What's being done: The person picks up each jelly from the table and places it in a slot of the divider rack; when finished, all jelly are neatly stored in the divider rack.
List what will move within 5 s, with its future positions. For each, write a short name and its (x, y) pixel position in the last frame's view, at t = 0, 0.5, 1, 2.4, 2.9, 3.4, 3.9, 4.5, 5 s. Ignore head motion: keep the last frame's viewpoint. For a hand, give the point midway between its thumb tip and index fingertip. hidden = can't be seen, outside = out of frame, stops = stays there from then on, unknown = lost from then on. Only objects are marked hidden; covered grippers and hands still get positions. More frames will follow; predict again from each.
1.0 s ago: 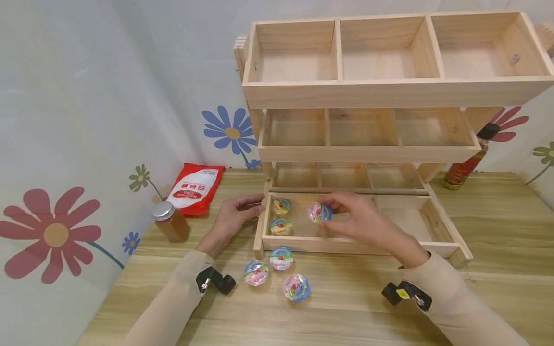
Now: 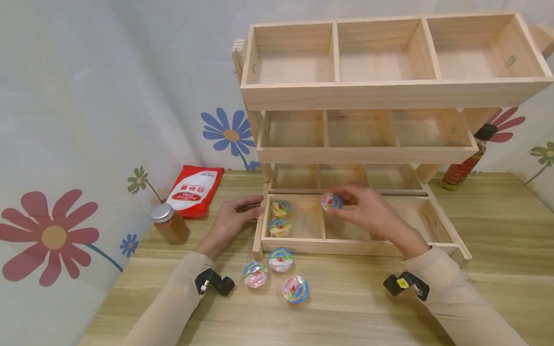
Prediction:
right hand: (323, 202) (326, 204) (327, 206) (326, 208) (326, 208) (326, 208) (331, 204) (320, 209) (309, 222)

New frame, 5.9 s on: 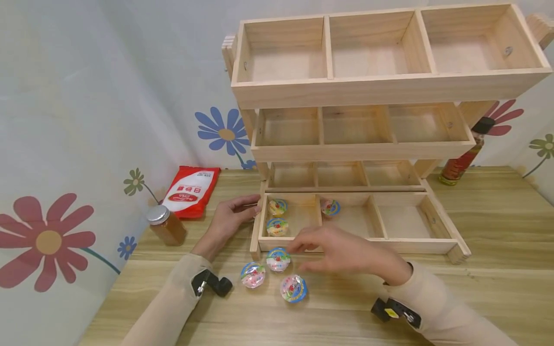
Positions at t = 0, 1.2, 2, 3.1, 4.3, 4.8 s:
pink jelly cup: (293, 288) (293, 288) (293, 289) (318, 232) (334, 216) (334, 222)
right hand: (289, 259) (287, 280) (285, 289) (310, 231) (326, 217) (326, 223)

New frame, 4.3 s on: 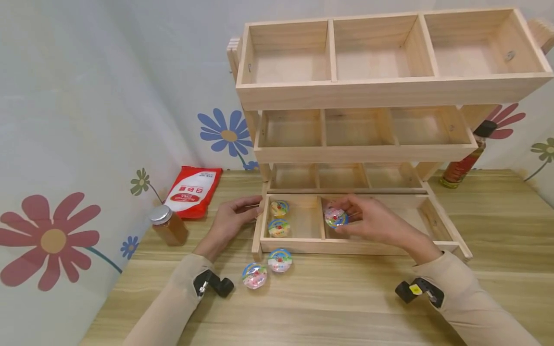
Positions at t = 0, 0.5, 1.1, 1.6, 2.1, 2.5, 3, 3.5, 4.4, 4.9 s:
pink jelly cup: (336, 217) (336, 223) (336, 227) stops
right hand: (327, 219) (328, 224) (328, 225) (327, 226) (327, 226) (328, 226) (328, 224) (327, 219) (289, 238) (278, 247)

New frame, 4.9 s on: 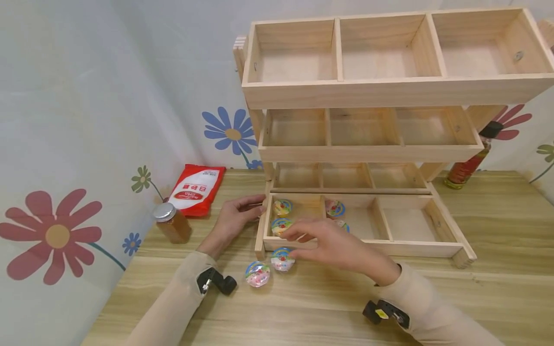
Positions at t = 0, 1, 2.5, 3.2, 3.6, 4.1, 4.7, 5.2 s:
white jelly cup: (282, 259) (282, 260) (281, 265) (283, 268) (289, 263) (306, 253) (329, 232) (349, 217)
right hand: (281, 246) (276, 256) (274, 264) (276, 266) (281, 262) (296, 253) (320, 232) (340, 218)

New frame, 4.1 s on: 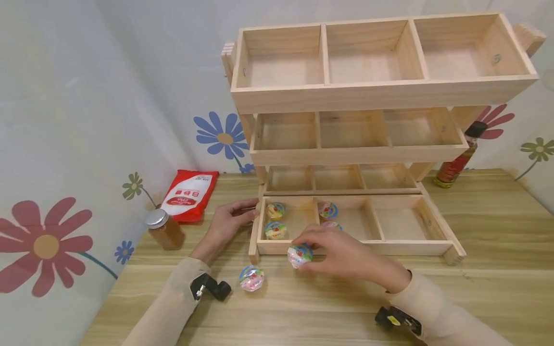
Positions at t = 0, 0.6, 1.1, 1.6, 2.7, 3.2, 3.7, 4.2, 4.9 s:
white jelly cup: (299, 255) (322, 233) (340, 218) (355, 209) (374, 201) (384, 201) (387, 205) (385, 208) (385, 209)
right hand: (290, 255) (312, 234) (332, 219) (346, 209) (363, 199) (372, 199) (375, 205) stops

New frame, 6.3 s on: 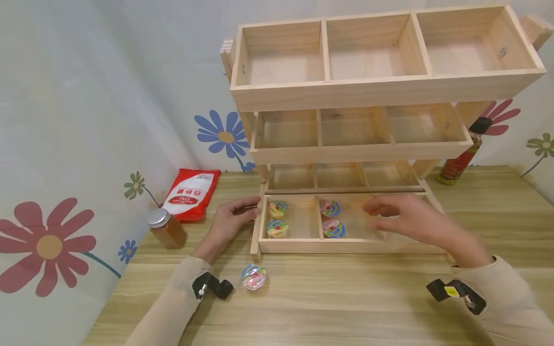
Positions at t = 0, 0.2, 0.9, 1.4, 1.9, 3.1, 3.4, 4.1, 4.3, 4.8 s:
pale pink jelly cup: (254, 278) (254, 278) (254, 278) (254, 278) (254, 278) (253, 277) (253, 278) (254, 278) (255, 275) (267, 258)
right hand: (359, 216) (344, 224) (294, 256) (262, 266) (246, 269) (248, 276) (248, 276) (248, 275) (248, 272) (261, 257)

